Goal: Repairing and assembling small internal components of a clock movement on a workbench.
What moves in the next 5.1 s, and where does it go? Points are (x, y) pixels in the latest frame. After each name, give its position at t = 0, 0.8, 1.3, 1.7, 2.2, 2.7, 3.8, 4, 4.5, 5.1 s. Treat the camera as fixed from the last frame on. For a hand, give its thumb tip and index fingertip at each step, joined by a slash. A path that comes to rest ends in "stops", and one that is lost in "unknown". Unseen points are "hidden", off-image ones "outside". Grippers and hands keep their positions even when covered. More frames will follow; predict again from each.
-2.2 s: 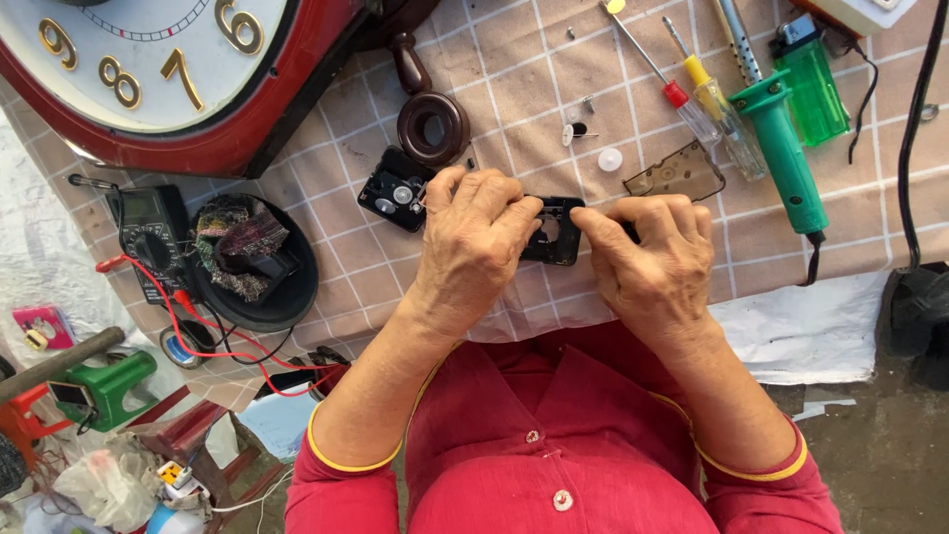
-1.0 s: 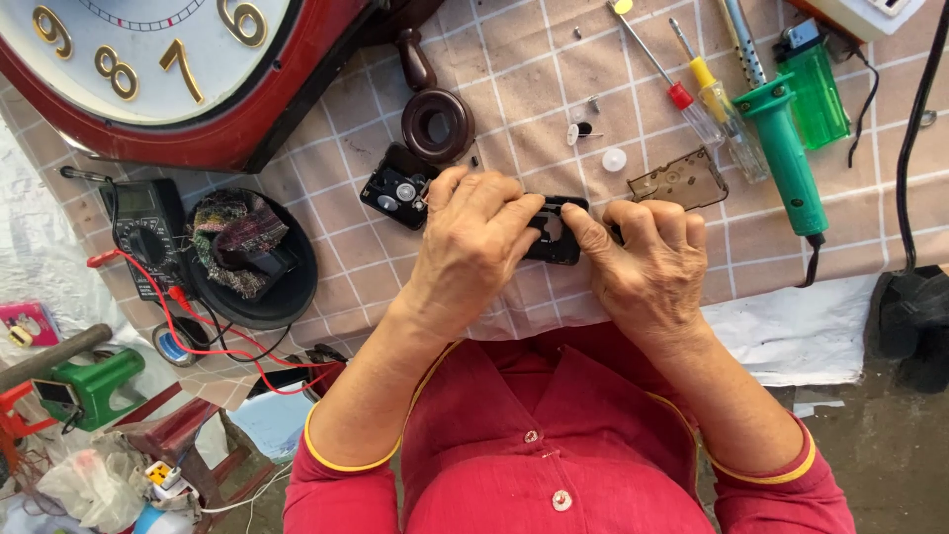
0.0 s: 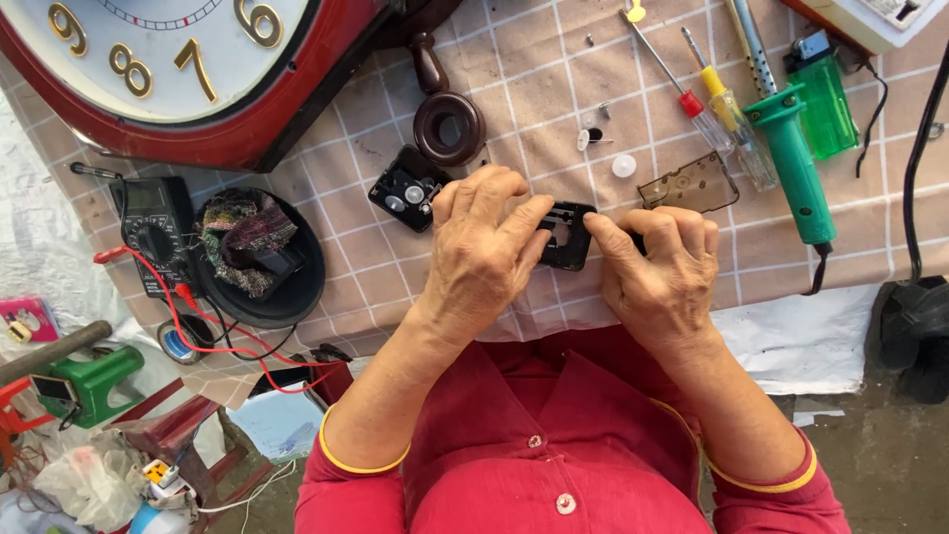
small black plastic insert plate: (636, 242) (636, 242) (636, 242) (636, 242) (636, 242) (636, 242) (572, 285) (539, 289) (539, 254) (552, 242)
left hand: (552, 225)/(547, 201) (576, 214)/(560, 213) (572, 210)/(560, 214) (531, 210)/(529, 207) (544, 226)/(535, 211) (534, 250)/(529, 225) (532, 320)/(526, 280) (528, 283)/(537, 257) (531, 261)/(523, 209) (542, 243)/(541, 206)
right hand: (614, 234)/(592, 224) (613, 232)/(595, 227) (615, 234)/(596, 229) (622, 240)/(595, 236) (593, 246)/(568, 233) (673, 247)/(645, 227) (563, 301)/(572, 265) (534, 312)/(537, 277) (604, 274)/(593, 256) (551, 259)/(565, 221)

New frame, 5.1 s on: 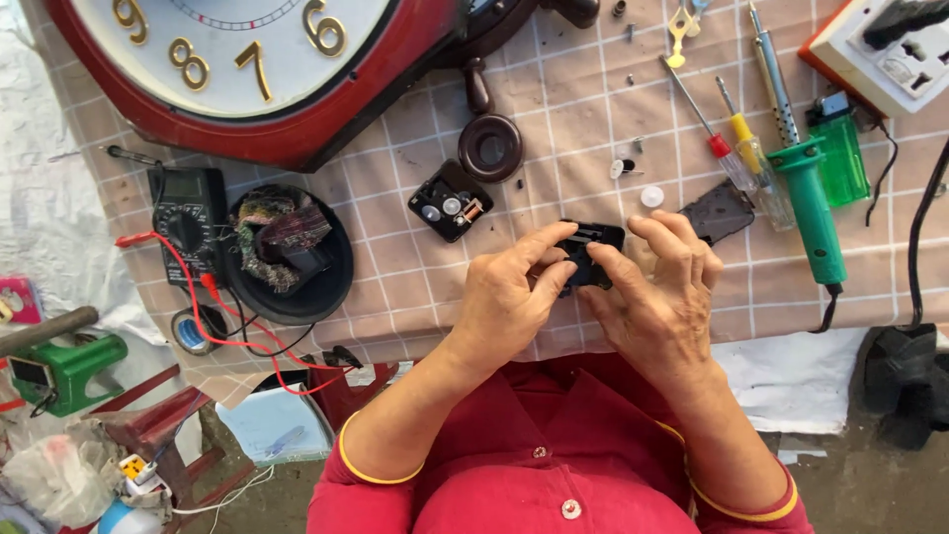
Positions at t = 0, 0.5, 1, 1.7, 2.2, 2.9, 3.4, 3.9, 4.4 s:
left hand: (570, 263)/(572, 228) (577, 267)/(583, 231) (589, 275)/(578, 241) (594, 274)/(575, 241) (582, 274)/(597, 226) (551, 245)/(576, 223) (571, 261)/(571, 244) (592, 265)/(613, 237) (598, 259)/(600, 251)
right hand: (579, 279)/(595, 244) (582, 282)/(598, 242) (597, 270)/(596, 233) (655, 275)/(654, 247) (660, 279)/(656, 258) (665, 272)/(655, 256) stops

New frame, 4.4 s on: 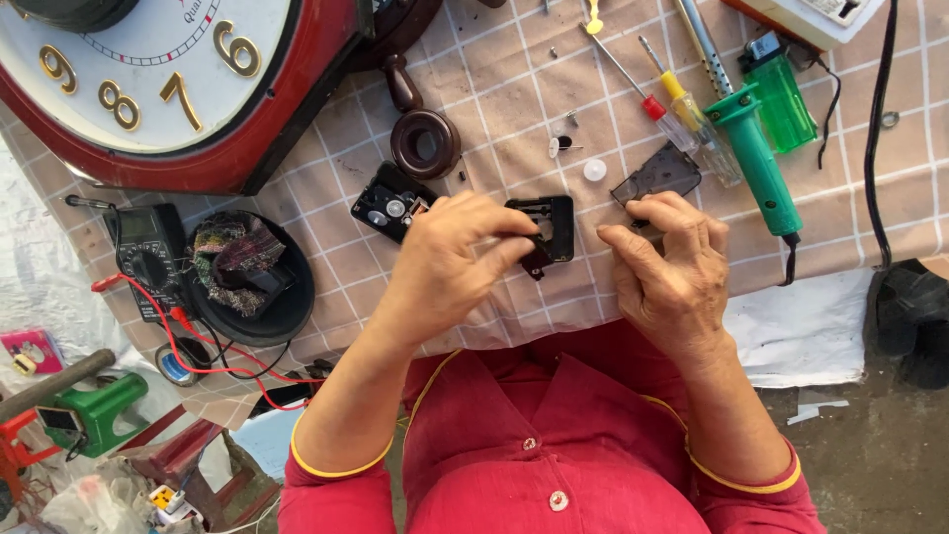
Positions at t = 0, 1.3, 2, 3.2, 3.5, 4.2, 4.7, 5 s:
small black plastic insert plate: (534, 260) (535, 236) (539, 245) (542, 252) (543, 251) (538, 248) stops
left hand: (537, 244)/(540, 235) (538, 214)/(548, 205) (543, 220)/(554, 221) (536, 248)/(549, 229) (533, 250)/(555, 224) (531, 252)/(539, 230) (525, 246)/(531, 234) (529, 236)/(535, 225)

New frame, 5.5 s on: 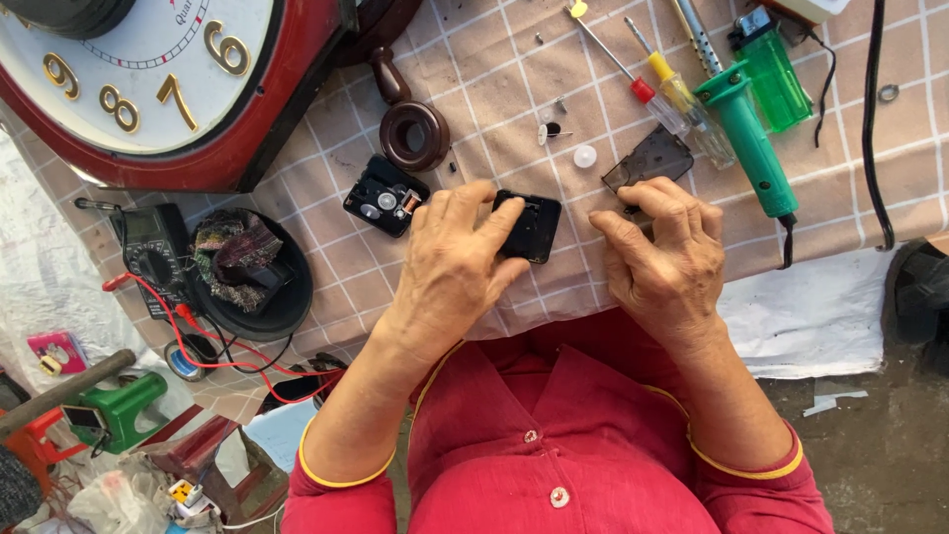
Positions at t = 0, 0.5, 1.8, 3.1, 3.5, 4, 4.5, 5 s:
small black plastic insert plate: (525, 233) (526, 228) (504, 246) (523, 237) (519, 237) (515, 235) (519, 231) (527, 229)
left hand: (529, 261)/(518, 202) (510, 247)/(520, 204) (501, 268)/(480, 201) (521, 255)/(517, 171) (521, 257)/(507, 170) (523, 256)/(512, 174) (526, 263)/(521, 198) (529, 261)/(523, 210)
right hand: (610, 221)/(596, 219) (610, 221)/(595, 218) (513, 247)/(498, 222) (535, 216)/(546, 212) (527, 213)/(540, 211) (522, 210)/(535, 204) (549, 229)/(548, 207) (555, 231)/(550, 208)

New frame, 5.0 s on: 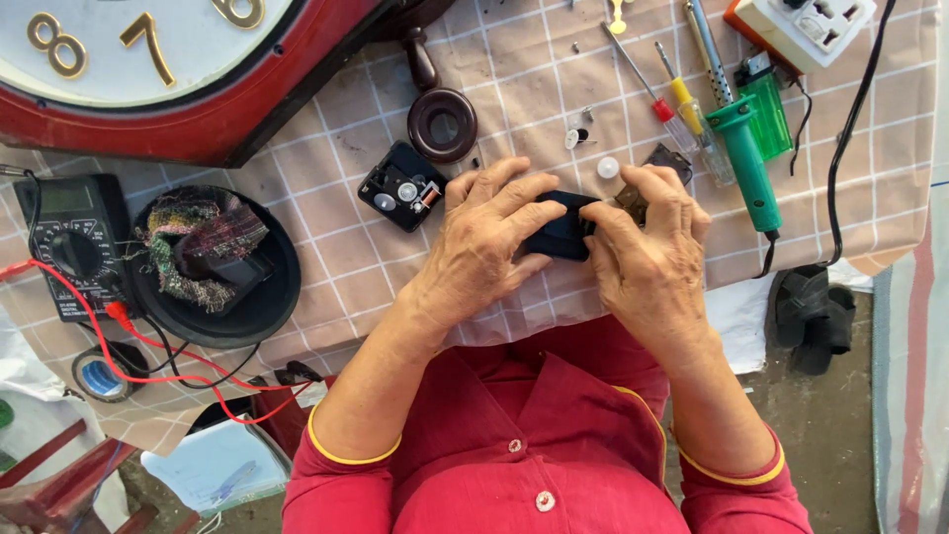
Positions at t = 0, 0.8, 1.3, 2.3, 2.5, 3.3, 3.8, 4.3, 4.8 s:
left hand: (552, 262)/(562, 210) (565, 255)/(563, 210) (545, 249)/(544, 210) (548, 249)/(547, 219) (547, 248)/(545, 219) (558, 245)/(552, 213) (570, 246)/(562, 206) stops
right hand: (587, 233)/(588, 210) (584, 231)/(587, 211) (581, 234)/(575, 211) (584, 238)/(577, 210) (578, 241)/(566, 208) (586, 236)/(582, 214) (619, 231)/(603, 232) (621, 230)/(603, 229) (582, 240)/(577, 206)

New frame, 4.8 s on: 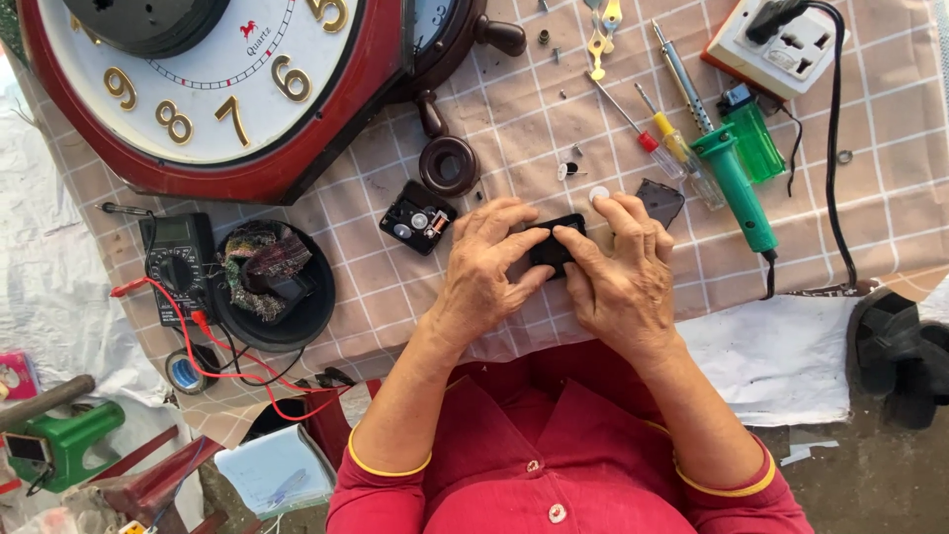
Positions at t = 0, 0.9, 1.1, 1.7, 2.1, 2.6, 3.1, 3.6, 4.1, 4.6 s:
left hand: (557, 265)/(548, 234) (532, 249)/(534, 240) (535, 247)/(535, 240) (533, 246)/(537, 241) (562, 259)/(550, 227) stops
right hand: (565, 258)/(559, 228) (568, 255)/(560, 227) (569, 255)/(561, 226) (570, 254)/(563, 229) (571, 251)/(564, 224) (614, 243)/(602, 228) (605, 248)/(601, 244) (588, 261)/(590, 235) (579, 263)/(589, 245) (587, 261)/(590, 246)

